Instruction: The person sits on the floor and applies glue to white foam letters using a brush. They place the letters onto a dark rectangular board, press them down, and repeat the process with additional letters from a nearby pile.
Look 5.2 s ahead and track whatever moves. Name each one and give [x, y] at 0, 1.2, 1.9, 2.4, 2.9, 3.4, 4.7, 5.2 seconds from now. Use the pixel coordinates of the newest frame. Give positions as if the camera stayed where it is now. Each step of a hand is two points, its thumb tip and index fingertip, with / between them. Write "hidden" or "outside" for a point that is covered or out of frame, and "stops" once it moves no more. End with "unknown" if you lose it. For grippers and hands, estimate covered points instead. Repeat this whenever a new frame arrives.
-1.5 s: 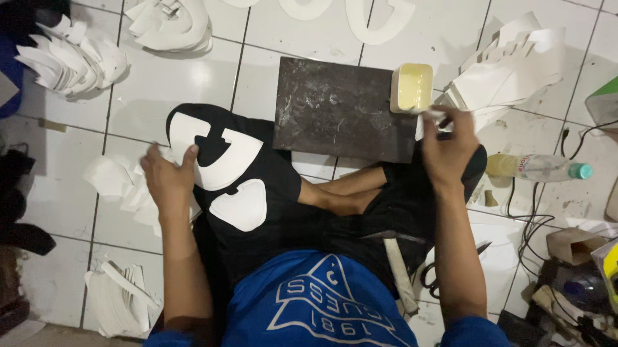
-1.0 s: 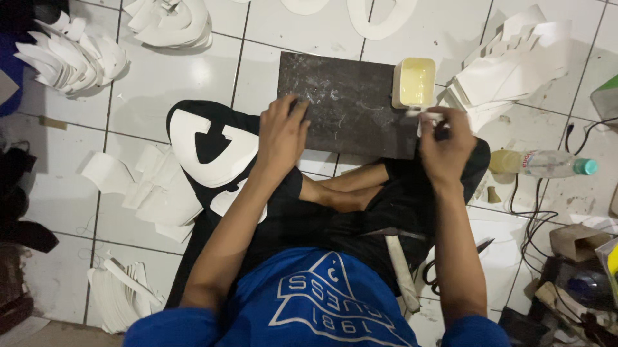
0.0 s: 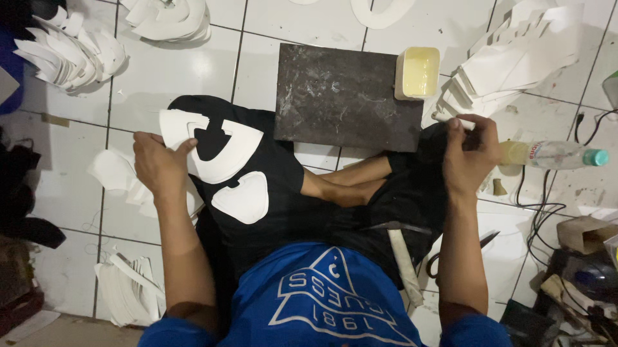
small white-handled glue brush: [456, 121] [446, 116] [325, 79] [320, 79] [308, 87] [315, 80] [414, 44] [418, 66]
white U-shaped foam letter: [212, 168] [330, 126] [327, 129] [326, 130] [326, 131] [328, 131] stops
left hand: [191, 139]/[158, 142] [309, 112]/[298, 107] [318, 128]/[302, 93] [316, 129]/[302, 96] [316, 130]/[301, 104] [317, 129]/[302, 112] [314, 129]/[302, 104] [301, 114]/[283, 78]
right hand: [457, 120]/[462, 120] [450, 114]/[456, 112] [320, 77]/[325, 70] [315, 79]/[322, 71] [305, 89]/[306, 82] [315, 80]/[319, 71] [418, 48]/[415, 41] [420, 71]/[416, 63]

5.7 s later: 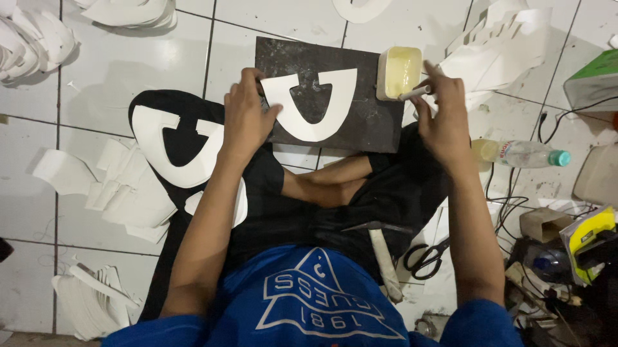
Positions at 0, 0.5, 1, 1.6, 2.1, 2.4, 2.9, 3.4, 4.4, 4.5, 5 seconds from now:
small white-handled glue brush: [415, 93] [421, 92] [292, 93] [289, 97] [293, 108] [297, 113] [300, 117] [305, 122] [400, 70] [401, 70] [431, 65]
left hand: [280, 109]/[264, 79] [292, 117]/[271, 86] [298, 128]/[269, 92] [298, 129]/[270, 92] [298, 128]/[269, 91] [301, 132]/[270, 93] [301, 134]/[270, 94] [302, 135]/[271, 93] [305, 140]/[308, 125] [323, 151]/[325, 134] [334, 164]/[329, 134]
right hand: [416, 98]/[427, 63] [428, 94]/[427, 86] [292, 96]/[288, 88] [292, 104]/[286, 96] [294, 113]/[288, 105] [302, 116]/[294, 112] [304, 119]/[301, 116] [311, 125]/[302, 121] [396, 72]/[399, 66] [395, 72]/[399, 67] [432, 64]/[429, 61]

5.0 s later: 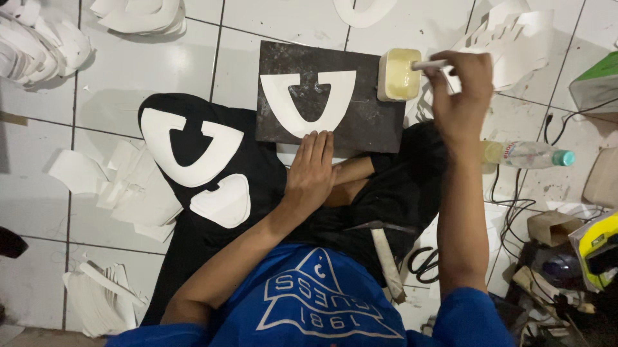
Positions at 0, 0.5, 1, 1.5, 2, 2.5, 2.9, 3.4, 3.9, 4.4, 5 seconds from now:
small white-handled glue brush: [430, 65] [397, 107] [325, 118] [338, 104] [337, 101] [334, 99] [359, 59] [399, 70] [410, 95] [341, 75] [323, 74]
left hand: [336, 164]/[331, 134] [336, 165]/[332, 135] [337, 166]/[332, 138] [335, 155]/[333, 130] [341, 157]/[334, 127] [341, 155]/[335, 123] [338, 155]/[332, 125] [327, 145]/[332, 125] [326, 146]/[331, 126] [323, 144]/[328, 122] [319, 143]/[322, 120]
right hand: [431, 64]/[428, 61] [397, 111]/[404, 105] [325, 120]/[326, 109] [342, 106]/[337, 97] [338, 105]/[332, 97] [338, 103]/[332, 96] [366, 65]/[362, 57] [397, 72]/[399, 67] [406, 95]/[415, 88] [340, 79]/[340, 69] [326, 77]/[326, 69]

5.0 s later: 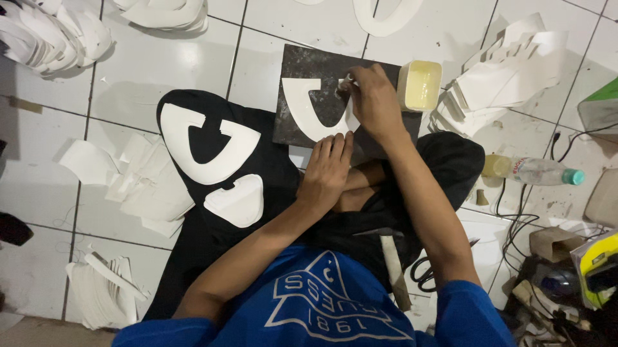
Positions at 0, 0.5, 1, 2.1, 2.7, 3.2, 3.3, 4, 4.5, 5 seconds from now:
small white-handled glue brush: [346, 82] [349, 83] [353, 103] [355, 115] [463, 146] [472, 137] [474, 136] [467, 137] [480, 141] [470, 138]
white U-shaped foam letter: [324, 132] [325, 133] [326, 132] [325, 134] [323, 127] [396, 51] outside [443, 23] [440, 42] [440, 42]
left hand: [337, 149]/[341, 127] [339, 147]/[343, 125] [337, 150]/[342, 127] [336, 150]/[339, 129] [334, 143]/[332, 147] [361, 32]/[360, 28] outside [437, 48]/[433, 48] outside [155, 63]/[179, 61]
right hand: [348, 85]/[349, 77] [352, 87]/[352, 76] [357, 108]/[353, 98] [357, 116]/[357, 106] [461, 148]/[470, 147] [472, 137]/[475, 134] [473, 136]/[474, 134] [467, 135]/[470, 136] [481, 141]/[479, 141] [472, 145]/[477, 146]

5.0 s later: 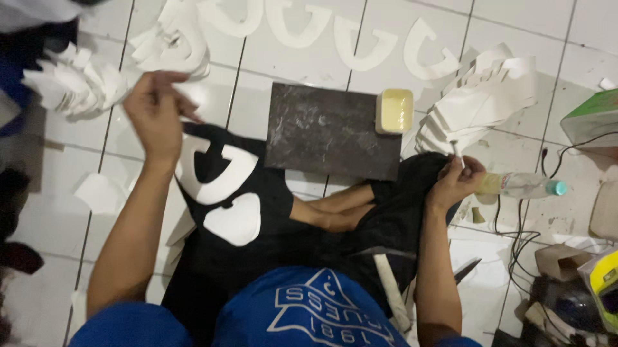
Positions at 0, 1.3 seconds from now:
white U-shaped foam letter: [207, 194] [204, 161]
left hand: [166, 81]/[186, 79] [231, 168]/[224, 148]

